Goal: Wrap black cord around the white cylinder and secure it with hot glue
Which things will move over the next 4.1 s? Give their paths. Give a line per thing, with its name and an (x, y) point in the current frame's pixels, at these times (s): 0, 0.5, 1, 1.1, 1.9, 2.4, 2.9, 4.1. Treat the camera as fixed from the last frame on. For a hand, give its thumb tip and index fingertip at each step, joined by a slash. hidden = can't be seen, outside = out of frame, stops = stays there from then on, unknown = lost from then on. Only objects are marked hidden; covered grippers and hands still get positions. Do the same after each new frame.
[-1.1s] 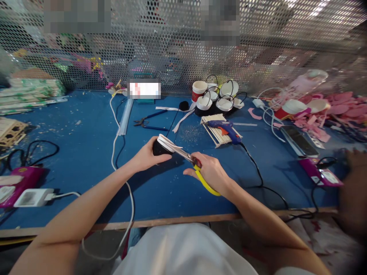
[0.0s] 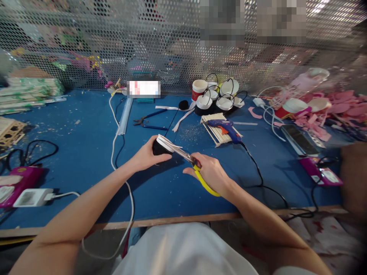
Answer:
ball of black cord: (183, 105) (183, 105) (183, 105) (183, 105) (183, 108) (172, 125) stops
left hand: (170, 156)/(165, 139) (172, 157)/(171, 143) (167, 151)/(167, 133) (161, 141)/(167, 134) (148, 128)/(148, 124) (174, 166)/(196, 155) (163, 139)/(167, 140) (170, 154)/(168, 140)

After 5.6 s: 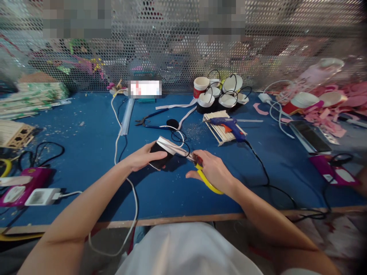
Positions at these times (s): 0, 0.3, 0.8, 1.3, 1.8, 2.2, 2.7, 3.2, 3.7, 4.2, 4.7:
white paper cup wrapped in black cord: (162, 153) (162, 153) (162, 151) (163, 153) (162, 148) (162, 147) (162, 147) (162, 147) (157, 145) (147, 133) (147, 133)
scissors with red and yellow handles: (194, 159) (194, 159) (195, 161) (194, 160) (195, 161) (195, 161) (195, 161) (196, 162) (198, 155) (203, 162) (196, 176)
thin white paper rim strip: (179, 134) (174, 132) (172, 135) (170, 133) (176, 142) (177, 146) (177, 144) (177, 141) (171, 141) stops
left hand: (169, 154)/(172, 146) (170, 157)/(172, 144) (166, 152)/(168, 138) (170, 158)/(170, 142) (170, 156)/(166, 134) (170, 156)/(165, 133) (169, 156)/(164, 132) (169, 157)/(163, 132) (155, 156)/(164, 137) (144, 130)/(153, 127) (143, 130)/(153, 126)
right hand: (185, 175)/(193, 161) (184, 175)/(193, 164) (185, 172)/(194, 164) (184, 175)/(193, 163) (184, 173)/(194, 166) (185, 173)/(194, 166) (185, 171)/(194, 166) (185, 171)/(194, 167) (189, 167)/(196, 155) (204, 173)/(205, 162) (204, 183)/(194, 171)

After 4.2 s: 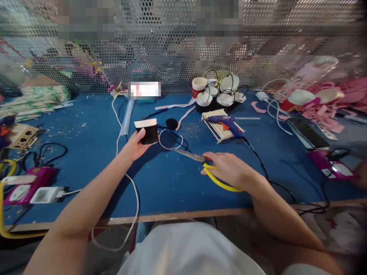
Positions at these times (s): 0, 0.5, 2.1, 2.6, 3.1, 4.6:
white paper cup wrapped in black cord: (147, 131) (147, 131) (149, 132) (163, 150) (171, 153) (161, 142)
scissors with red and yellow handles: (202, 159) (196, 173) stops
left hand: (144, 129)/(153, 126) (144, 128)/(153, 125) (144, 126)/(153, 126) (158, 144)/(171, 143) (174, 160)/(173, 143) (165, 147)/(165, 135)
right hand: (203, 170)/(204, 159) (204, 180)/(194, 169) unknown

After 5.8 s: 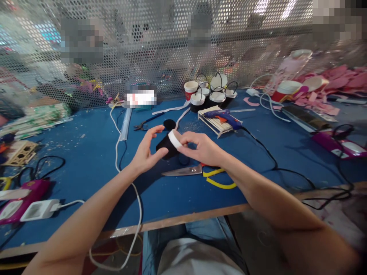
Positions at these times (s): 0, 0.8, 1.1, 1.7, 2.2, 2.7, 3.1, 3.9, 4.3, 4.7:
white paper cup wrapped in black cord: (169, 144) (177, 136) (176, 133) (167, 138) (171, 136) (177, 134) (173, 141) (169, 142) (170, 143) (166, 144)
blue hot glue gun: (225, 118) (225, 118) (225, 118) (225, 118) (225, 118) (225, 118) (225, 118) (222, 115) (226, 106) (217, 114)
left hand: (169, 150)/(166, 128) (168, 148)/(167, 149) (176, 163)/(175, 161) (172, 147)/(159, 126) (169, 147)/(168, 147) (167, 147)/(166, 147) (171, 145)/(165, 130) (173, 146)/(167, 137) (170, 143)/(167, 135) (171, 144)/(165, 138)
right hand: (179, 148)/(182, 151) (185, 138)/(187, 141) (186, 132)/(186, 135) (178, 140)/(176, 142) (180, 138)/(178, 139) (185, 130)/(184, 131) (182, 134)/(180, 137) (227, 123)/(229, 124) (230, 119)/(234, 111) (206, 128)/(207, 129)

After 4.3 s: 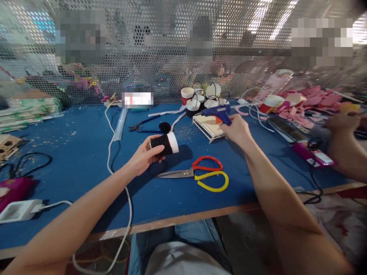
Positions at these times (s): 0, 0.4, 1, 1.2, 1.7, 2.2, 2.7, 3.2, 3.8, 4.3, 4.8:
blue hot glue gun: (218, 113) (209, 121) (198, 146) (198, 147) (198, 147) (199, 147) (202, 145) (201, 144) (201, 143) (199, 148) (198, 148)
left hand: (165, 146)/(162, 138) (165, 146)/(160, 140) (160, 142)/(156, 135) (161, 143)/(157, 135) (162, 144)/(157, 135) (162, 145)/(157, 135) (165, 150)/(159, 135) (165, 155)/(161, 136) (165, 156)/(162, 136) (162, 145)/(157, 134) (162, 144)/(157, 134)
right hand: (222, 126)/(225, 119) (199, 133)/(200, 134) (190, 154)/(191, 153) (190, 154)/(194, 154) (190, 153)/(194, 152) (191, 153)/(195, 153) (192, 152)/(197, 152) (193, 150)/(197, 150) (192, 149)/(197, 149) (191, 154)/(195, 153) (192, 155)/(196, 154)

